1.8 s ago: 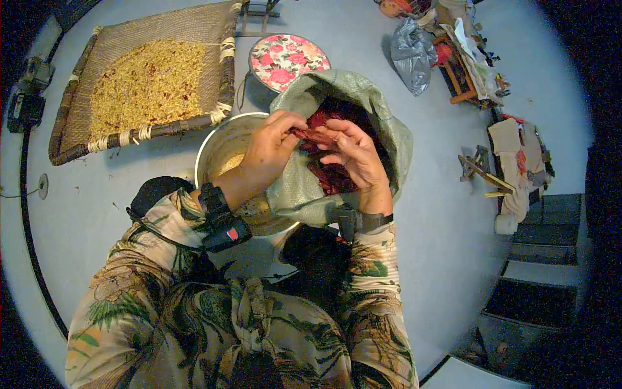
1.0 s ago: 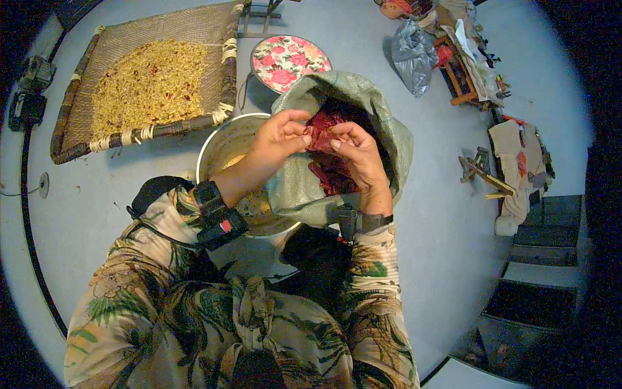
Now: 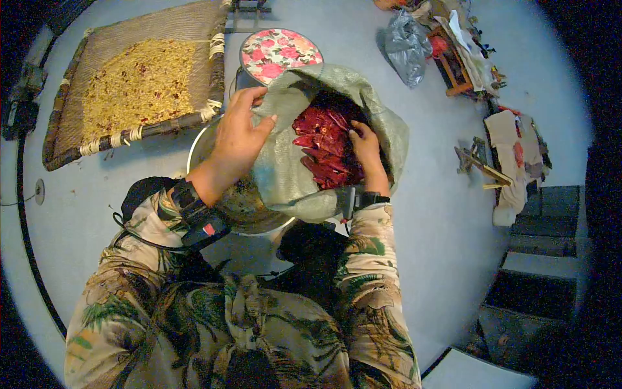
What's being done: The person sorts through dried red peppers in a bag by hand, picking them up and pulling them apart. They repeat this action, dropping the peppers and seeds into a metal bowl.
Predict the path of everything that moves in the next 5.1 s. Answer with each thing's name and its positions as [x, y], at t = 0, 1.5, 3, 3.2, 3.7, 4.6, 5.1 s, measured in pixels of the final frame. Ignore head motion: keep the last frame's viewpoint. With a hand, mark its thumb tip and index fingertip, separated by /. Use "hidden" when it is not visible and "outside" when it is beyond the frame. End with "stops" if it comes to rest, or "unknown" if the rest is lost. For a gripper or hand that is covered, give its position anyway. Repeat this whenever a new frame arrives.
left hand: [272, 116]/[265, 90] [270, 118]/[265, 93] [287, 118]/[280, 98] [284, 118]/[279, 98] [289, 112]/[286, 99] [283, 95]/[280, 82] [316, 147]/[327, 129]
right hand: [350, 130]/[353, 120] [338, 133]/[337, 128] [362, 119]/[367, 115] [366, 102]/[370, 97] [361, 135]/[364, 133] [312, 141]/[316, 128] [343, 150]/[358, 142]

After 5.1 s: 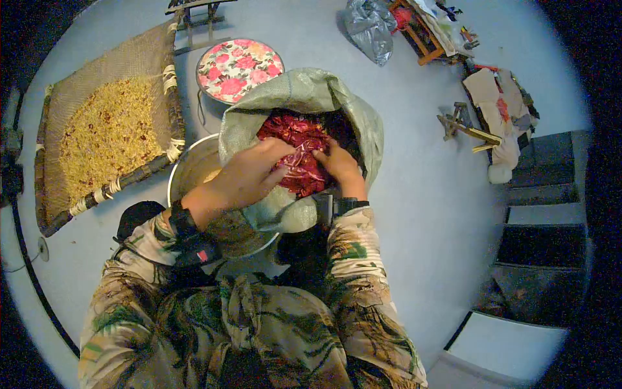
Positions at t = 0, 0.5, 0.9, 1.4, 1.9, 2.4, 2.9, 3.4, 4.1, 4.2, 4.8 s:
dried red pepper: hidden [288, 158] [296, 136] [286, 136] [280, 133] [290, 128] [291, 127] [288, 127] [281, 135] stops
left hand: [279, 169]/[287, 149] [271, 171]/[274, 157] [284, 154]/[282, 135] [281, 150]/[280, 129] [279, 145]/[273, 122] [267, 129]/[271, 115] [265, 132]/[268, 109] [282, 140]/[277, 118] [274, 137]/[272, 116] stops
right hand: [316, 153]/[331, 141] [298, 164]/[299, 151] [302, 150]/[308, 135] [285, 153]/[290, 137] [277, 152]/[284, 132] [297, 128]/[290, 128] [316, 120]/[307, 120] [293, 134]/[292, 124] [286, 135]/[282, 134] [286, 135]/[282, 135] [286, 131]/[283, 130]

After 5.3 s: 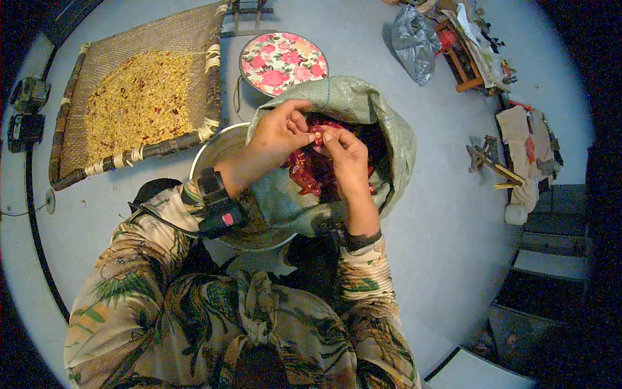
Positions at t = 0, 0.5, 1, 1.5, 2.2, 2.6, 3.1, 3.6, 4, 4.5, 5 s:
dried red pepper: [319, 136] [317, 134] [316, 132] [316, 132] [316, 133] [318, 134] [311, 136] [312, 137] [309, 139] [346, 135] hidden
left hand: [310, 136]/[310, 106] [309, 137]/[313, 100] [309, 135]/[308, 98] [311, 135]/[303, 99] [310, 134]/[304, 102] [308, 138]/[309, 101] [304, 140]/[309, 99] [306, 140]/[309, 99] [302, 136]/[308, 102] [304, 136]/[309, 115] [302, 135]/[309, 120]
right hand: [324, 133]/[317, 131] [321, 134]/[318, 132] [320, 133]/[318, 131] [323, 133]/[321, 129] [324, 133]/[321, 129] [327, 134]/[328, 131] [314, 140]/[316, 137] [316, 139]/[317, 135] [315, 139]/[314, 139] [357, 129]/[355, 135] [353, 139]/[360, 132]

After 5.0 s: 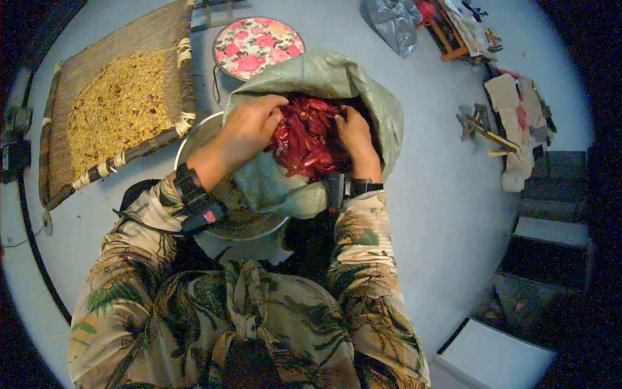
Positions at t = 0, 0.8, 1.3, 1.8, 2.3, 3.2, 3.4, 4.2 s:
dried red pepper: [330, 112] [320, 108] [323, 107] [315, 110] [302, 115] [312, 125] hidden hidden
dried red pepper: hidden hidden hidden hidden hidden hidden [318, 128] [327, 108]
left hand: [279, 115]/[285, 99] [285, 119]/[287, 105] [284, 121]/[285, 108] [299, 124]/[297, 114] [294, 118]/[294, 118] [287, 117]/[284, 111] [286, 118]/[283, 113] [294, 127]/[292, 119]
right hand: [336, 115]/[343, 107] [332, 115]/[327, 102] [341, 114]/[336, 102] [333, 110]/[323, 100] [315, 114]/[304, 106] [317, 134]/[314, 120] [319, 135]/[319, 126] [340, 96]/[331, 97]

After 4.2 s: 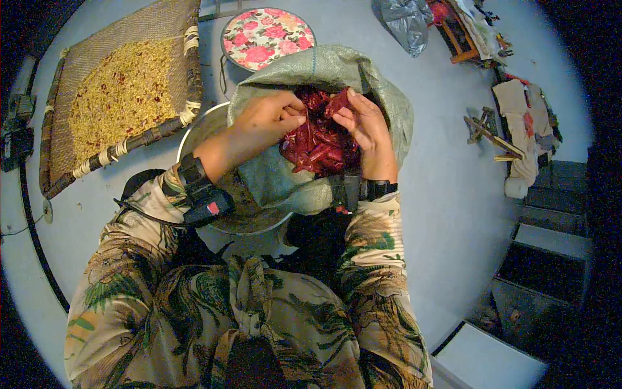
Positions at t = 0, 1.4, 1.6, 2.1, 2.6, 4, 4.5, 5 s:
dried red pepper: [337, 103] [300, 109] [301, 109] [301, 105] [301, 103] [300, 105] [310, 103] [361, 111]
left hand: [303, 121]/[301, 112] [297, 106]/[291, 110] [297, 106]/[294, 111] [295, 100]/[296, 105] [295, 102]/[291, 105] [292, 108]/[289, 104] [296, 101]/[295, 104] [293, 111]/[291, 111]
right hand: [351, 91]/[342, 92] [306, 106]/[304, 108] [307, 104]/[305, 107] [312, 101]/[305, 105] [308, 100]/[303, 104] [304, 103]/[301, 107] [319, 100]/[316, 105] [357, 107]/[362, 113]

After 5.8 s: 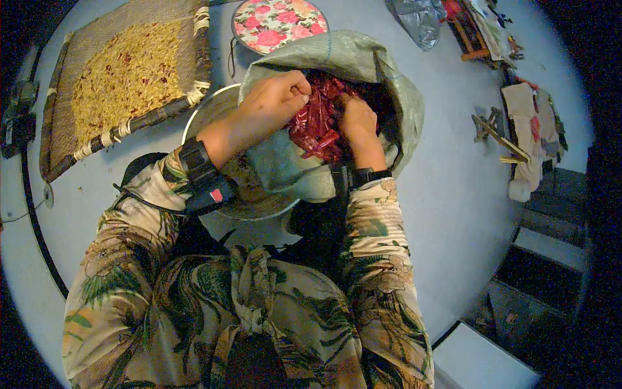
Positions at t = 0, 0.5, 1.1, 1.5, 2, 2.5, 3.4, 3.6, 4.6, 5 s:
dried red pepper: hidden hidden hidden hidden hidden hidden [318, 83] [316, 87] [317, 83] [352, 87]
left hand: [306, 99]/[305, 97] [305, 95]/[304, 94] [305, 91]/[305, 82] [306, 76]/[308, 46] [308, 85]/[316, 67] [305, 86]/[313, 69] [318, 94]/[315, 84] [311, 90]/[309, 87] [305, 81]/[305, 68] [297, 70]/[296, 42]
right hand: [341, 110]/[342, 98] [370, 98]/[375, 98] [338, 105]/[344, 88] [348, 96]/[344, 81] [328, 87]/[338, 82] [331, 84]/[340, 80] [326, 83]/[323, 87] [321, 85]/[319, 88] [325, 87]/[325, 87] [360, 92]/[364, 86]

